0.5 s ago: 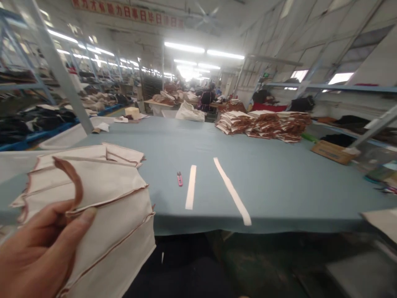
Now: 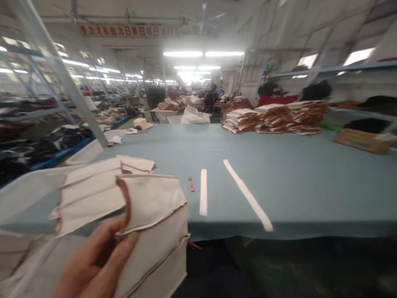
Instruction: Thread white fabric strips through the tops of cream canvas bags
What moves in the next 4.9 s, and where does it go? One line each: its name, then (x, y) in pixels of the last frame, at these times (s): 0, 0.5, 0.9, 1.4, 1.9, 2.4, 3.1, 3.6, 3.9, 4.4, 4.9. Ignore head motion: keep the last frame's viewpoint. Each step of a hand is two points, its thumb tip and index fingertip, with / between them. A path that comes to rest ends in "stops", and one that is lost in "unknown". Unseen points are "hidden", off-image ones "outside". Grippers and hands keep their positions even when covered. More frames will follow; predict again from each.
cream canvas bag with brown trim: (152, 232) (162, 278) outside outside outside outside outside outside outside outside outside
left hand: (135, 240)/(138, 226) (147, 277)/(153, 281) outside (169, 297)/(169, 260) (179, 280)/(180, 265) (179, 283)/outside outside outside outside outside outside

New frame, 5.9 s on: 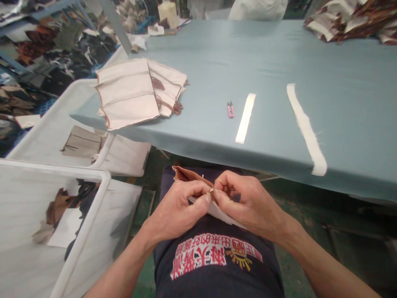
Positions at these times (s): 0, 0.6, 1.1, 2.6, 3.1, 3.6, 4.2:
cream canvas bag with brown trim: (214, 207) (215, 215) (205, 213) (211, 195) (213, 185) (218, 181) (228, 174)
left hand: (210, 196)/(212, 211) (201, 193)/(199, 208) (197, 191)/(195, 207) (206, 168)/(197, 187) (203, 165)/(205, 182) (212, 162)/(210, 173) (228, 144)/(232, 138)
right hand: (215, 193)/(219, 199) (208, 193)/(193, 173) (198, 193)/(212, 195) (211, 171)/(211, 172) (223, 181)/(217, 181) (244, 148)/(247, 142) (245, 137)/(245, 141)

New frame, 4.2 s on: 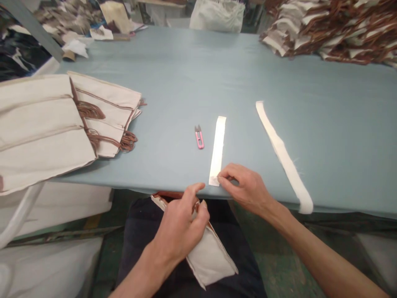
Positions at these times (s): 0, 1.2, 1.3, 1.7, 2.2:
cream canvas bag with brown trim: (205, 248) (172, 206) (172, 206) (172, 206) (182, 231)
short white fabric strip: (218, 151) (228, 129) (229, 126) (231, 78) (234, 109)
left hand: (200, 201)/(204, 187) (205, 203)/(216, 186) (205, 204)/(216, 186) (205, 203)/(215, 185) (222, 227)/(228, 219)
right hand: (221, 178)/(222, 184) (239, 81)/(240, 81) (240, 69)/(237, 74) (250, 42)/(247, 47) (277, 15)/(265, 52)

